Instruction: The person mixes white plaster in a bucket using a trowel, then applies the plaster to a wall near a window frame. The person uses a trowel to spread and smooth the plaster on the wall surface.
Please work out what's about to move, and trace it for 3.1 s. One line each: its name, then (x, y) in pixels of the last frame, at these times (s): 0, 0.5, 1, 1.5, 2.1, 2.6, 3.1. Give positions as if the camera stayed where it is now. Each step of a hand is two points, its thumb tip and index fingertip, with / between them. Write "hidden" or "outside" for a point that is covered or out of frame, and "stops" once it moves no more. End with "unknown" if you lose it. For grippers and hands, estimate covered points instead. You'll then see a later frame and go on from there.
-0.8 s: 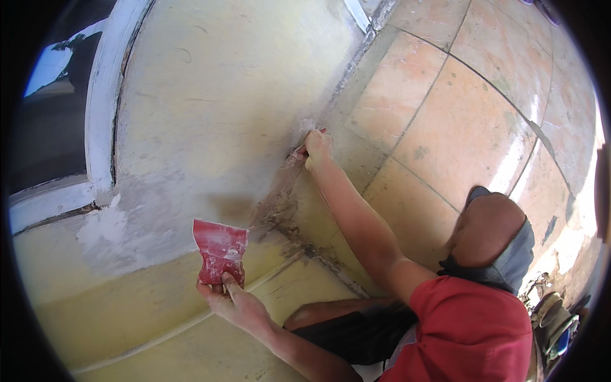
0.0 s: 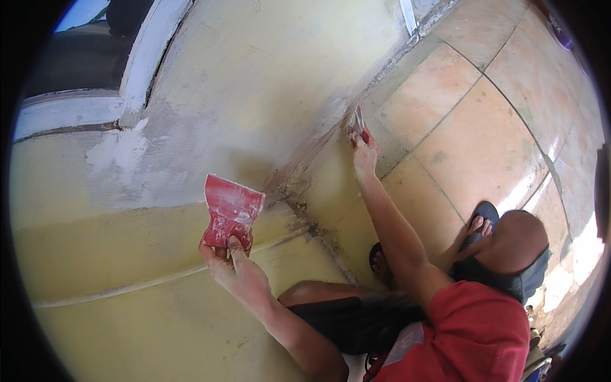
red plastic scraper: (231, 212) (228, 216) (239, 207) (240, 200) (370, 176) hidden hidden
plaster-coated red plastic scraper: (358, 125) (336, 134) (323, 149) (279, 186) (394, 35) hidden hidden
left hand: (230, 237)/(215, 226) (228, 243)/(210, 232) (238, 235)/(226, 222) (246, 233)/(234, 219) (357, 188)/(350, 168) unknown
right hand: (356, 132)/(358, 123) (327, 151)/(329, 139) (329, 154)/(327, 149) (300, 182)/(295, 177) (431, 53)/(407, 43) unknown

